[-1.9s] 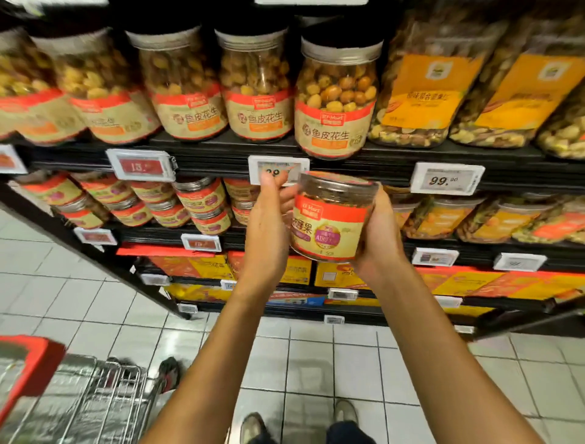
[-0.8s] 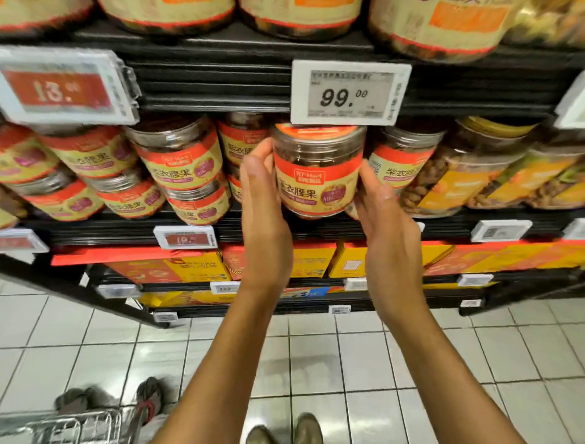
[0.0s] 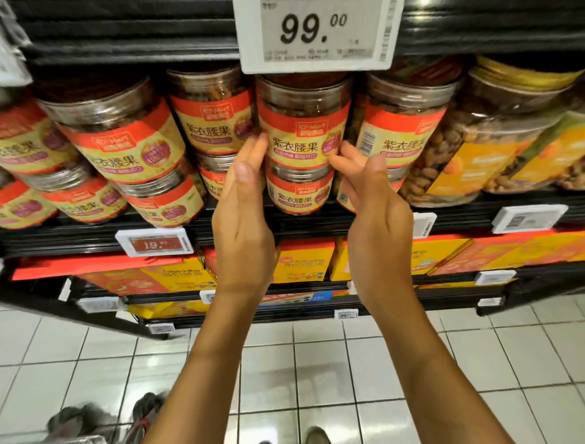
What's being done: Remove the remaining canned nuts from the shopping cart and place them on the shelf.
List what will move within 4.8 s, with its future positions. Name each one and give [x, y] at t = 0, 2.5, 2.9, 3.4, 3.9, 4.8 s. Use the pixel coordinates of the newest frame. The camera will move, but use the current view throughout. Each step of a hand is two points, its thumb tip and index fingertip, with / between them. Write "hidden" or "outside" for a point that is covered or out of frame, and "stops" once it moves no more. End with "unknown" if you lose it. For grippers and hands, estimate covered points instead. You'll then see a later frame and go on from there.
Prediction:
left hand: [238, 169]/[258, 138] outside outside unknown

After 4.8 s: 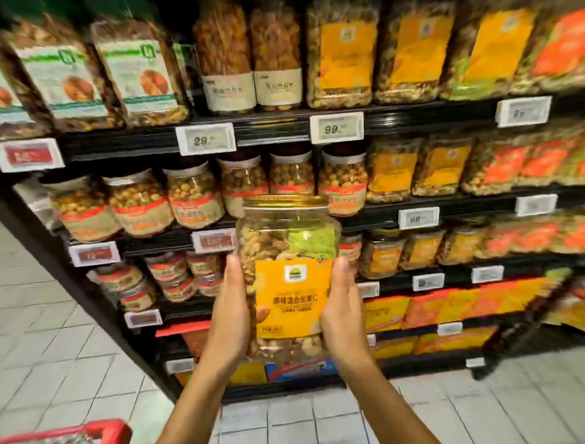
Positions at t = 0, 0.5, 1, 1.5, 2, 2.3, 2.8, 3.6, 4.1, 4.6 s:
gold-lidded mixed nuts jar: [289, 279] [264, 279] [280, 323] [350, 352] [413, 290] [403, 279] [393, 257] [386, 251] [378, 259] [378, 259]
left hand: [231, 250]/[264, 245] [208, 263]/[248, 269] [225, 301]/[257, 303] [290, 312]/[330, 339] [366, 275]/[390, 290] [365, 269]/[386, 280] [365, 255]/[366, 253] [376, 299]/[381, 280] [378, 295]/[376, 278] outside
right hand: [335, 260]/[315, 249] [306, 260]/[292, 247] [320, 298]/[303, 296] [417, 340]/[378, 315] [454, 274]/[423, 273] [444, 272]/[419, 261] [428, 259]/[411, 247] [404, 281]/[397, 266] [399, 281]/[390, 270] [290, 440]/outside

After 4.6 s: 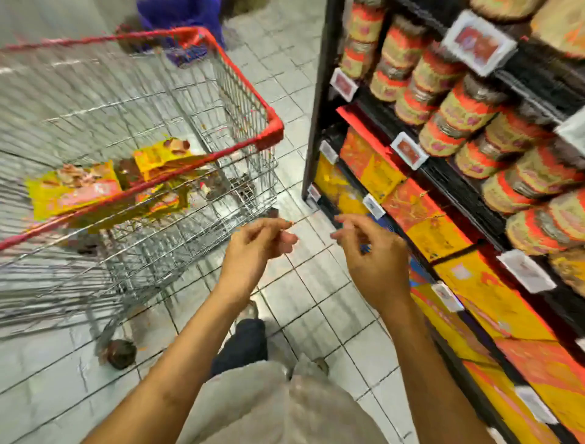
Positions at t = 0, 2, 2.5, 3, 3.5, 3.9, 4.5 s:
red-label cashew jar: [212, 183] [151, 165] [158, 169] [166, 172] [129, 113] [175, 74] [453, 238]
red-label cashew jar: [129, 172] [129, 172] [133, 176] [136, 180] [87, 135] [97, 74] [364, 159]
left hand: [273, 226]/[292, 226] [137, 161]/[134, 158] unknown
right hand: [346, 220]/[333, 217] [172, 158]/[163, 167] unknown

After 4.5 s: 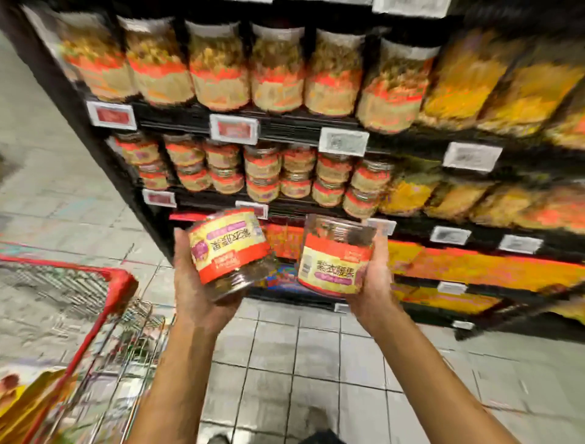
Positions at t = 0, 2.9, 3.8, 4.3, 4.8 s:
red-label cashew jar: [335, 255] [229, 172] [215, 178] stops
red-label cashew jar: [232, 252] [180, 202] [204, 193] [191, 194] [199, 174]
left hand: [190, 226]/[237, 216] [159, 192]/[193, 186] [184, 181]/[215, 201] [167, 176]/[192, 170] [176, 164]/[193, 174]
right hand: [374, 226]/[339, 224] [227, 201]/[227, 190] [239, 180]/[215, 181] [232, 190]/[214, 194] [228, 181]/[228, 172]

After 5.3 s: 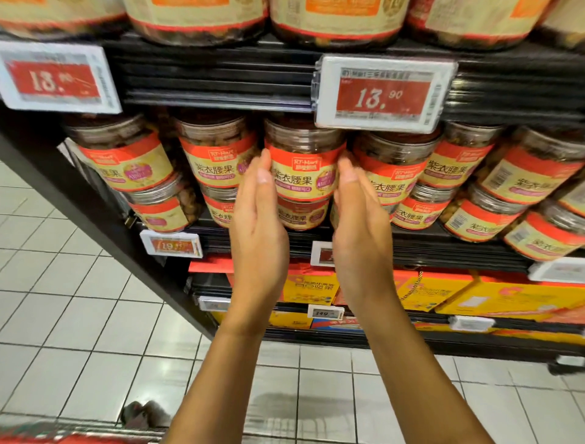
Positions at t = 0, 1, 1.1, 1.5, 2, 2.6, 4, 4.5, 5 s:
red-label cashew jar: [303, 211] [303, 211] [303, 211] [303, 211] [303, 211] [303, 211] [303, 211] [295, 203] [294, 202]
left hand: [261, 170]/[273, 146] outside unknown
right hand: [343, 176]/[325, 160] [179, 434]/outside unknown

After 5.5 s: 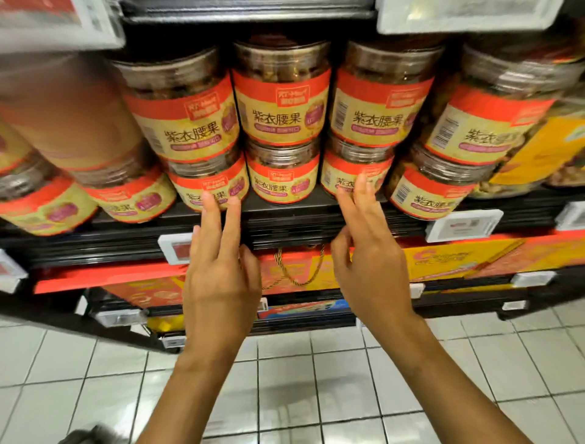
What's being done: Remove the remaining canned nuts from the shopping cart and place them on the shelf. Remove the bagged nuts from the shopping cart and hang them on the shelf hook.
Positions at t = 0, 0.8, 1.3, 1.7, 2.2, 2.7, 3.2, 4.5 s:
left hand: [239, 250]/[230, 204] [417, 227]/[418, 172] [389, 251]/[383, 211] outside unknown
right hand: [344, 225]/[343, 187] [454, 223]/[459, 174] [439, 214]/[419, 182] unknown

